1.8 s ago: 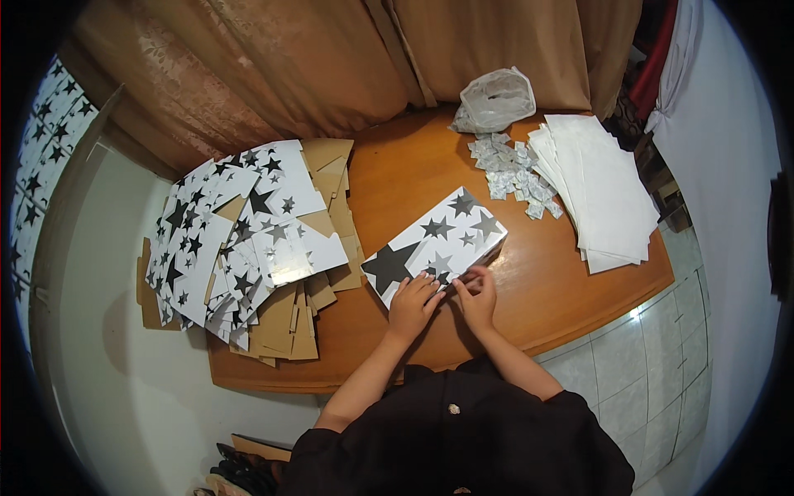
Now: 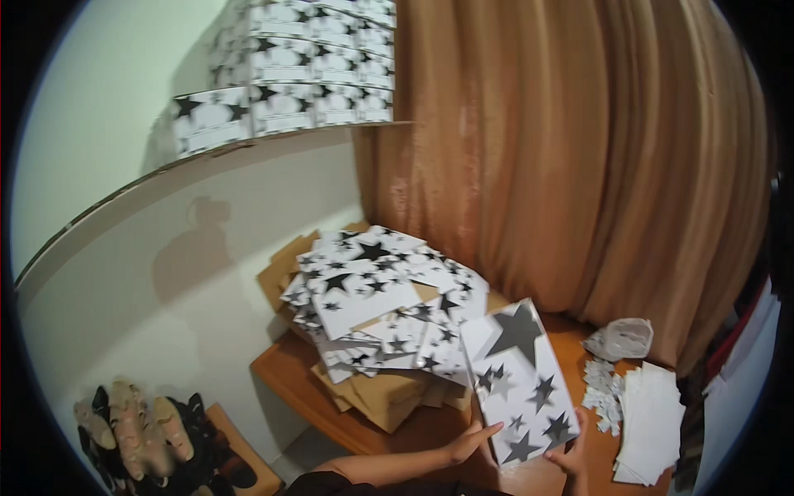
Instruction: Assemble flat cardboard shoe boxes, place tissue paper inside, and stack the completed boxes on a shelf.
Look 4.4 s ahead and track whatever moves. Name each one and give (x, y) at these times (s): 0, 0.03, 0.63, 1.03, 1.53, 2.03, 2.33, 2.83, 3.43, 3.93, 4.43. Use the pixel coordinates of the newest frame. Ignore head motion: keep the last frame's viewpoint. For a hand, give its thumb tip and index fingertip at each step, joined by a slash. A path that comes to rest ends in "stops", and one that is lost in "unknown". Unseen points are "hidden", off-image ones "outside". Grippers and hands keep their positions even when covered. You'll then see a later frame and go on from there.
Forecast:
star-patterned shoe box: (519, 382) (510, 371) (249, 103) (202, 48) (182, 57) (184, 64) (188, 73) (210, 65) stops
flat star-patterned box blank: (447, 316) (447, 316) (447, 316) (447, 316) (447, 316) (447, 316) (447, 316) (447, 316) (456, 324) (477, 314) (468, 323)
left hand: (500, 426)/(488, 402) (491, 420)/(474, 386) (218, 227)/(167, 119) (126, 109)/(118, 86) (147, 148)/(141, 103) (162, 151)/(152, 122) (167, 151)/(153, 122) (171, 189)/(178, 168) (440, 390)/(457, 374) (450, 366)/(460, 347) (342, 321)/(313, 312)
right hand: (545, 457)/(573, 409) (543, 451)/(571, 396) (358, 129)/(364, 98) (224, 17)/(265, 21) (209, 16)/outside (167, 84)/(175, 51) (180, 105)/(192, 74) (340, 165)/(337, 143) (485, 403)/(483, 399) (529, 408)/(527, 404) (489, 388)/(498, 391)

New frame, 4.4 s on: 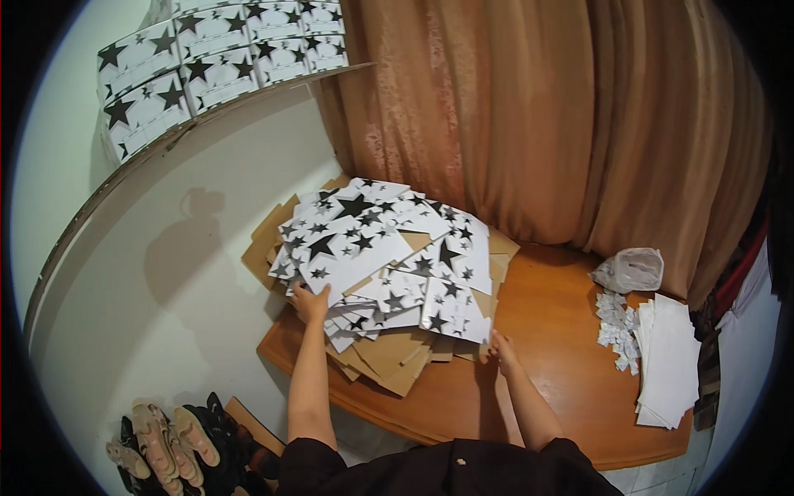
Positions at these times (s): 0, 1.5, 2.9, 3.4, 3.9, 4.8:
star-patterned shoe box: (351, 246) (372, 270) (571, 362) (530, 382) (522, 402) (518, 404)
left hand: (328, 288)/(297, 286) (285, 299)/(289, 286) (476, 319)/(484, 316) (458, 313)/(470, 311) (434, 331)/(455, 335) (472, 359)/(479, 366)
right hand: (494, 334)/(504, 335) (478, 321)/(528, 313) (658, 386)/(666, 373) (642, 365)/(622, 353) (605, 383)/(590, 383) (606, 380)/(599, 379)

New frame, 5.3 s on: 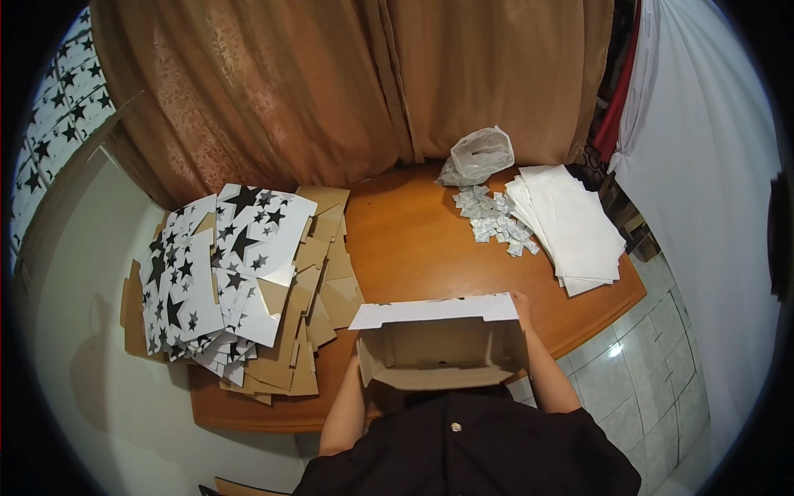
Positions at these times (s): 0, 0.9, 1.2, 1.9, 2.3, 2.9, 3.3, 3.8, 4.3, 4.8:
star-patterned shoe box: (440, 345) (446, 329) (440, 321) (441, 321) (440, 333) stops
left hand: (363, 321)/(368, 322) (381, 335)/(371, 308) (338, 330)/(331, 303) (414, 357)/(398, 283) (429, 370)/(423, 316) (401, 346)/(418, 324) (402, 341)/(426, 326) (395, 341)/(412, 324) (408, 357)/(369, 312) (391, 356)/(366, 323)
right hand: (504, 294)/(499, 301) (511, 332)/(513, 292) (528, 315)/(527, 283) (513, 321)/(532, 280) (497, 330)/(524, 292) (509, 329)/(508, 320) (499, 329)/(493, 324) (487, 328)/(483, 324) (486, 346)/(491, 310) (487, 351)/(493, 326)

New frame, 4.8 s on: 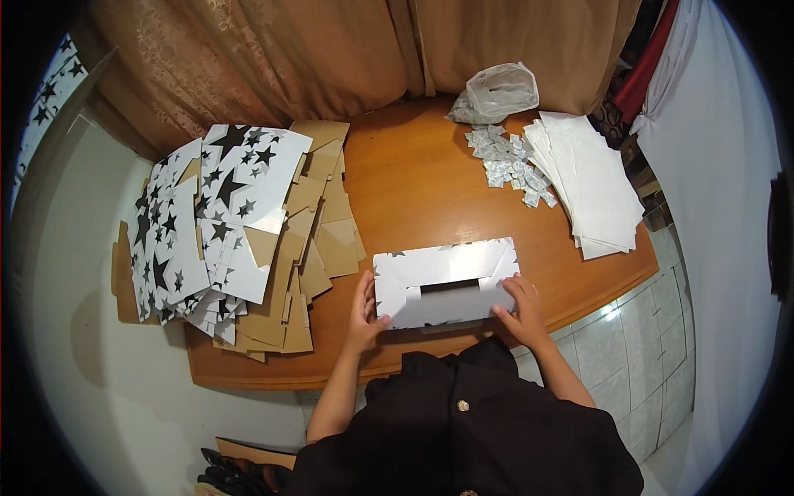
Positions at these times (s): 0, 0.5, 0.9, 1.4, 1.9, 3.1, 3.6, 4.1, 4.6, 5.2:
star-patterned shoe box: (447, 285) (446, 285) (448, 282) (419, 238) (414, 250) (446, 271) (442, 276) (442, 268) (442, 262) (442, 262)
white tissue paper sheet: (592, 179) (592, 179) (592, 179) (592, 179) (592, 179) (592, 179) (592, 179) (592, 179) (592, 179) (599, 196)
left hand: (390, 314)/(364, 273) (417, 335)/(417, 307) (365, 296)/(369, 293) (400, 299)/(386, 257) (469, 336)/(484, 325) (421, 312)/(410, 302) (424, 330)/(423, 312) (377, 294)/(370, 268) (383, 304)/(352, 286) (512, 256)/(501, 232)
right hand: (496, 312)/(504, 285) (480, 322)/(478, 299) (529, 273)/(519, 272) (492, 240)/(492, 233) (469, 275)/(486, 217) (491, 298)/(488, 289) (492, 298)/(494, 283) (508, 270)/(510, 268) (565, 236)/(569, 229) (585, 228)/(589, 229)

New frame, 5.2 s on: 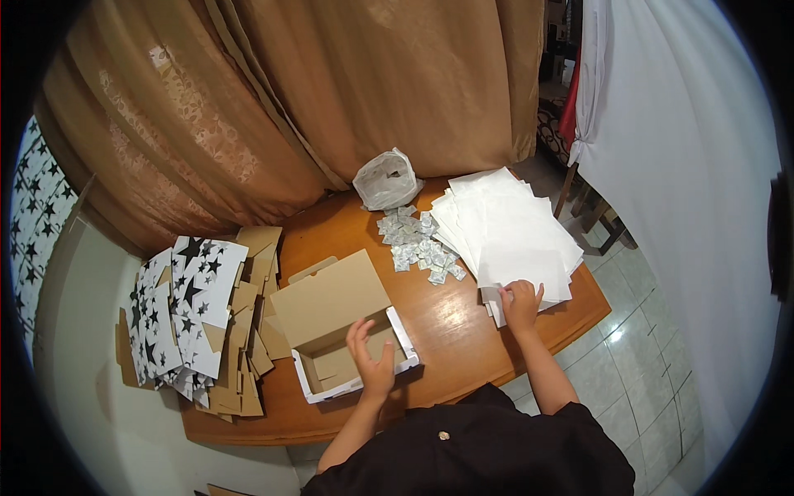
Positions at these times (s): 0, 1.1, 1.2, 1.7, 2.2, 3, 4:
white tissue paper sheet: (519, 254) (460, 324) (456, 352) (405, 326) (349, 347) (348, 338) (339, 349)
small silica gel packet: hidden hidden hidden hidden hidden (447, 279) (452, 296)
left hand: (387, 344)/(372, 324) (434, 302)/(419, 289) (442, 324)/(413, 296) (384, 320)/(381, 277) (305, 360)/(291, 347) (364, 370)/(368, 364) (349, 388)/(344, 388)
right hand: (501, 293)/(507, 293) (435, 377)/(432, 371) (436, 366)/(436, 362) (422, 380)/(417, 365) (397, 351)/(412, 326) (440, 290)/(442, 281) (456, 300)/(452, 296)

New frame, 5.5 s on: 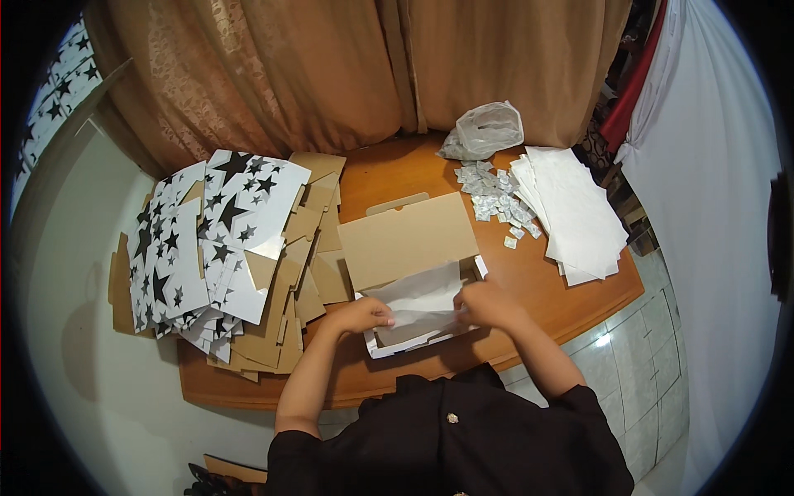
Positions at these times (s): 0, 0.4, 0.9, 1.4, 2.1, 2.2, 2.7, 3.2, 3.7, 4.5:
left hand: (394, 327)/(390, 327) (391, 324)/(383, 321) (399, 282)/(396, 265) (402, 328)/(401, 324) (397, 290)/(395, 290) (386, 288)/(386, 288) (387, 302)/(389, 302) (391, 329)/(393, 318) (413, 308)/(421, 291) (411, 312)/(417, 288)
right hand: (460, 318)/(464, 309) (469, 303)/(476, 299) (452, 283)/(457, 281) (441, 308)/(436, 301) (447, 285)/(445, 281) (456, 279)/(458, 282) (471, 293)/(465, 289) (437, 310)/(424, 295) (442, 303)/(432, 290) (430, 310)/(433, 308)

